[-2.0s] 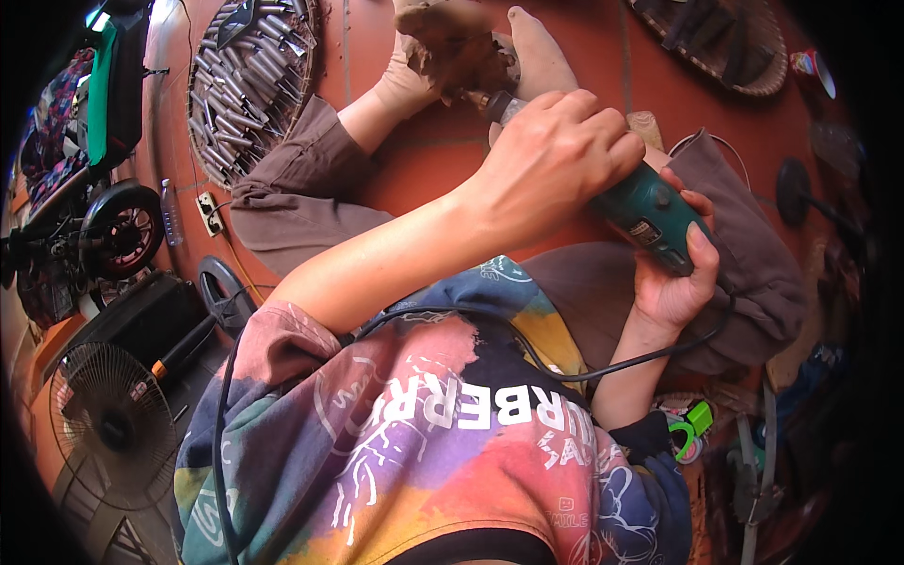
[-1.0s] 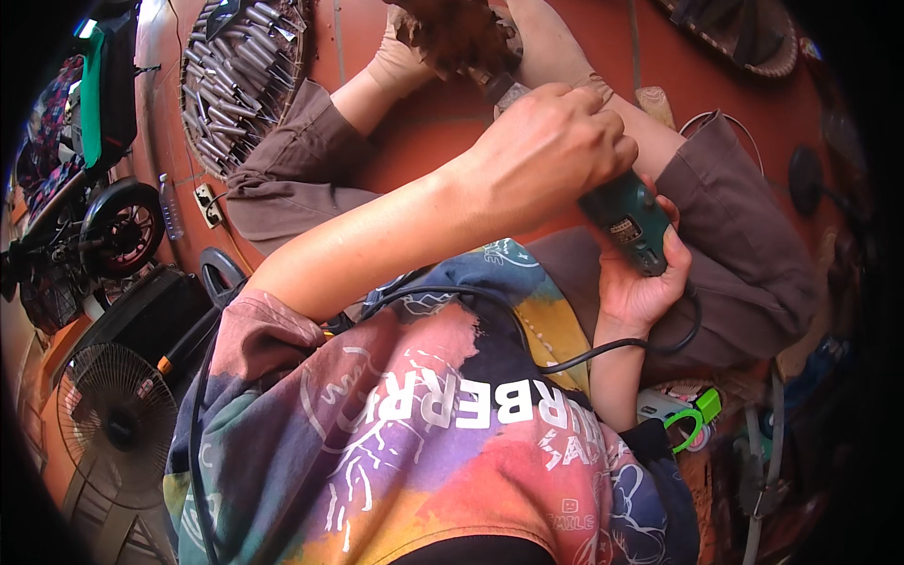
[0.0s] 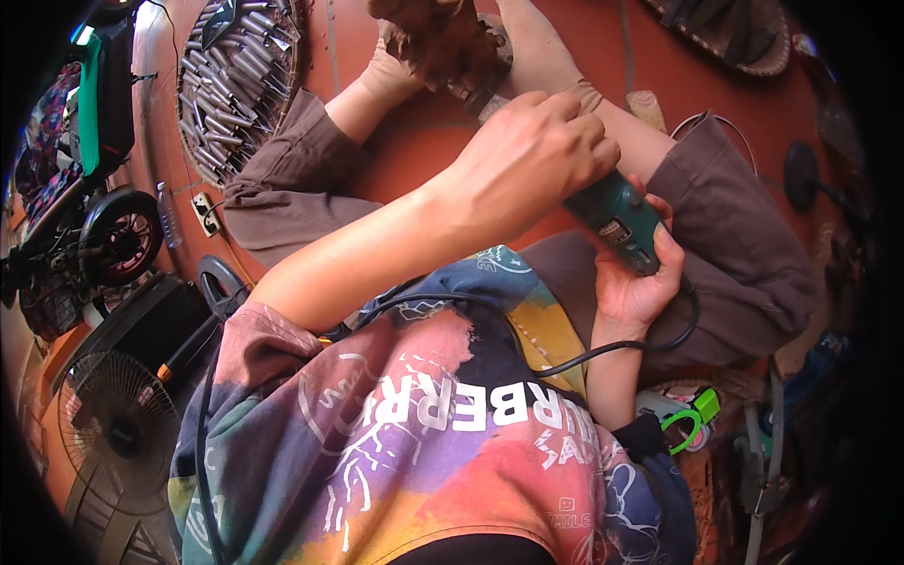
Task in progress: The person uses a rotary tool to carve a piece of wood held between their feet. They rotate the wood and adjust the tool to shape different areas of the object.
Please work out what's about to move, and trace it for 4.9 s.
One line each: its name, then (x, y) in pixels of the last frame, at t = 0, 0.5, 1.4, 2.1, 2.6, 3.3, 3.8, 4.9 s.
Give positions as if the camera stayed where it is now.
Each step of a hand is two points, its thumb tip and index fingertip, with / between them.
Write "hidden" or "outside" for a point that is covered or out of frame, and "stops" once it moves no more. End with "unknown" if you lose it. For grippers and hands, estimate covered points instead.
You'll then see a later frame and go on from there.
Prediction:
green rotary carving tool: (578, 182) (567, 265) (563, 256) (604, 215) (601, 190) (621, 160) (639, 148) (527, 209)
left hand: (568, 169)/(589, 155) (594, 254)/(619, 238) (580, 238)/(611, 236) (638, 189)/(639, 176) (625, 165)/(633, 153) (640, 142)/(644, 124) (660, 120)/(657, 104) (556, 203)/(600, 188)
right hand: (665, 235)/(650, 194) (610, 450)/(657, 355) (585, 424)/(625, 355) (648, 398)/(689, 326) (657, 375)/(693, 291) (709, 362)/(744, 250) (736, 356)/(767, 237) (531, 375)/(587, 330)

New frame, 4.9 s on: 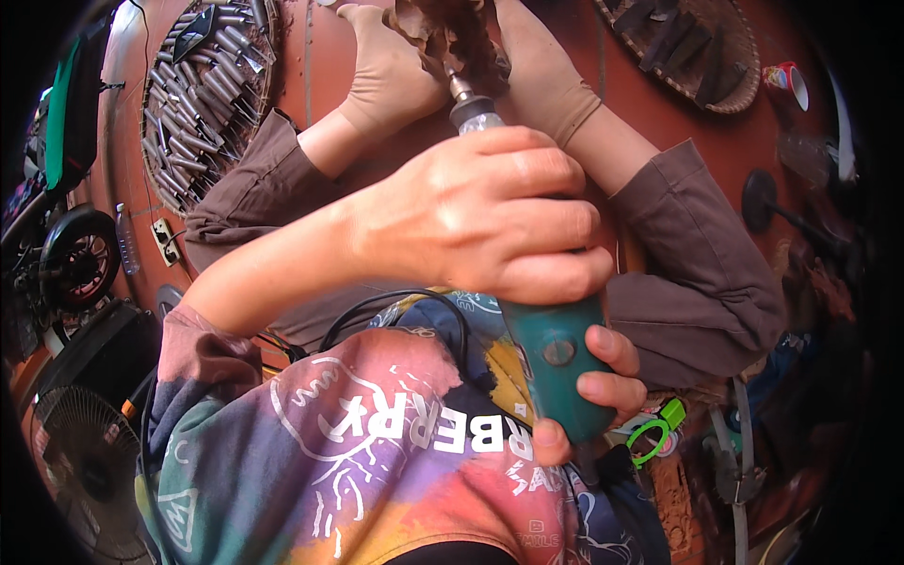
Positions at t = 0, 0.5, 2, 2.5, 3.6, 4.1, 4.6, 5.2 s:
green rotary carving tool: (524, 268) (583, 236) (591, 229) (523, 255) (532, 256) (561, 235) (640, 197) (582, 235)
left hand: (549, 260)/(594, 250) (609, 219)/(632, 208) (603, 209)/(629, 198) (531, 248)/(576, 241) (548, 252)/(599, 243) (581, 217)/(623, 206) (614, 157)/(685, 135) (602, 224)/(641, 198)
right hand: (530, 416)/(582, 376) (640, 379)/(682, 311) (632, 377)/(676, 305) (492, 409)/(553, 370) (527, 418)/(573, 370) (571, 409)/(620, 339) (719, 396)/(748, 270) (613, 432)/(692, 338)

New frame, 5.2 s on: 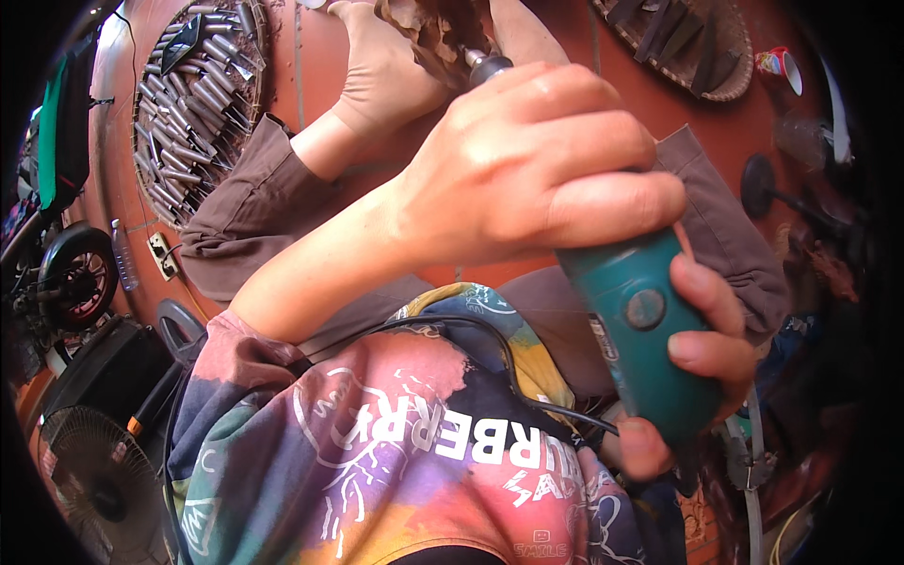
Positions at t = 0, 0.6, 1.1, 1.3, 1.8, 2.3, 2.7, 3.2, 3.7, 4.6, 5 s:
green rotary carving tool: (597, 234) (580, 242) (581, 236) (577, 240) (583, 238) (568, 270) (530, 271) (500, 259) (482, 238) (480, 224) (469, 218)
left hand: (615, 222)/(655, 195) (596, 225)/(632, 215) (583, 240)/(633, 207) (578, 239)/(624, 208) (586, 238)/(632, 207) (591, 251)/(616, 241) (548, 270)/(575, 265) (521, 268)/(526, 258) (506, 243)/(515, 235) (508, 221)/(518, 218) (502, 215)/(511, 212)
right hand: (635, 431)/(710, 334) (598, 419)/(651, 349) (608, 393)/(652, 340) (607, 398)/(650, 344) (606, 407)/(649, 339) (570, 425)/(614, 383) (496, 378)/(531, 352) (464, 370)/(486, 350) (444, 365)/(452, 352) (444, 366)/(453, 345) (433, 363)/(441, 336)

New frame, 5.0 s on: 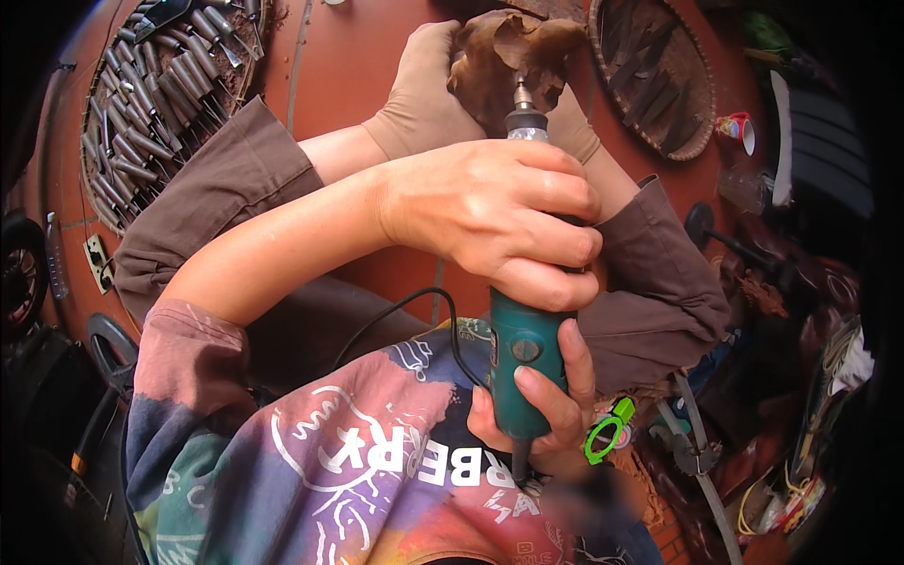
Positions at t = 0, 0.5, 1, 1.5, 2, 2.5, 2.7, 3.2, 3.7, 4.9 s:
green rotary carving tool: (528, 271) (529, 279) (553, 272) (525, 267) (547, 299) (603, 309) (620, 297) (623, 282) (629, 277) (587, 281)
left hand: (561, 272)/(582, 274) (561, 279)/(583, 283) (584, 271)/(607, 274) (555, 271)/(578, 277) (562, 298)/(592, 295) (628, 298)/(632, 293) (644, 286)/(640, 280) (647, 267)/(645, 262) (650, 261)/(650, 258) (602, 273)/(622, 268)
right hand: (466, 398)/(506, 377) (470, 403)/(510, 380) (501, 411)/(542, 384) (474, 382)/(513, 361) (514, 411)/(562, 379) (630, 417)/(676, 339) (660, 431)/(693, 336) (665, 396)/(689, 321) (669, 412)/(707, 326) (587, 406)/(636, 343)

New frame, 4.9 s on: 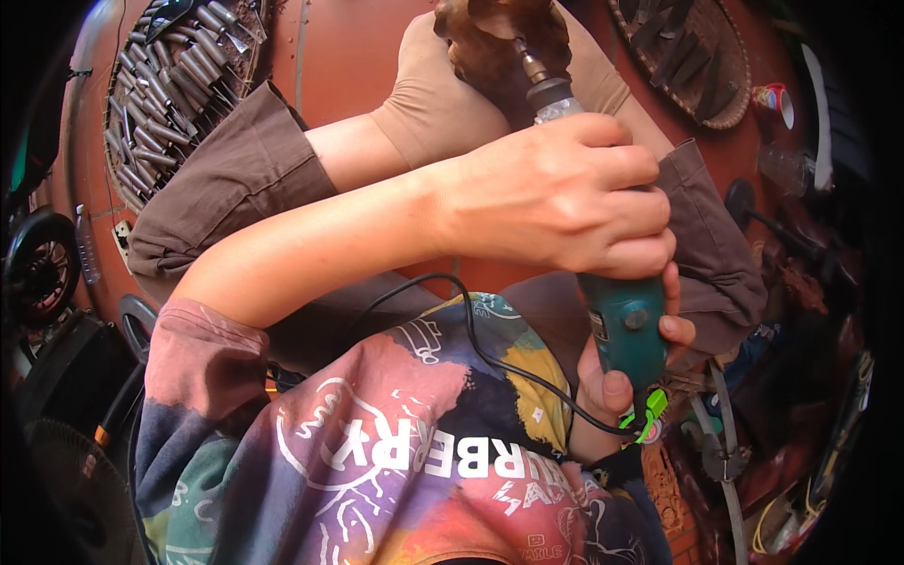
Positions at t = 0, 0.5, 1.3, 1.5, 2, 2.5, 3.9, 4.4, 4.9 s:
green rotary carving tool: (603, 249) (611, 259) (632, 243) (648, 238) (604, 281) (555, 260) (525, 220) (513, 215) (511, 212)
left hand: (621, 240)/(643, 233) (642, 245)/(647, 238) (650, 224)/(664, 218) (663, 218)/(678, 212) (636, 262)/(672, 254) (568, 267)/(598, 266) (526, 237)/(559, 238) (517, 233)/(550, 234) (513, 231)/(545, 231)
right hand: (600, 397)/(662, 326) (618, 415)/(678, 324) (658, 394)/(707, 301) (683, 404)/(736, 304) (572, 457)/(675, 374) (589, 366)/(624, 284) (489, 307)/(519, 249) (481, 307)/(510, 243) (483, 304)/(508, 243)

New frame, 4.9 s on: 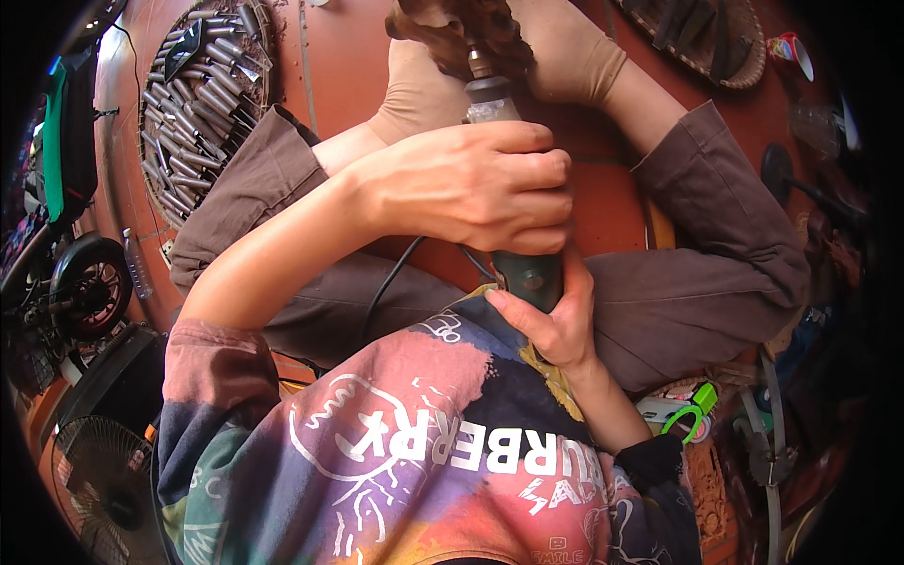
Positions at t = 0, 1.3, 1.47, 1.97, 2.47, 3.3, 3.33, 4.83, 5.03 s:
right hand: (493, 297)/(518, 232) (510, 302)/(527, 236) (513, 298)/(531, 231) (507, 304)/(528, 236) (503, 304)/(527, 236) (499, 303)/(521, 239) (500, 304)/(522, 239) (509, 307)/(533, 243) (508, 297)/(533, 235)

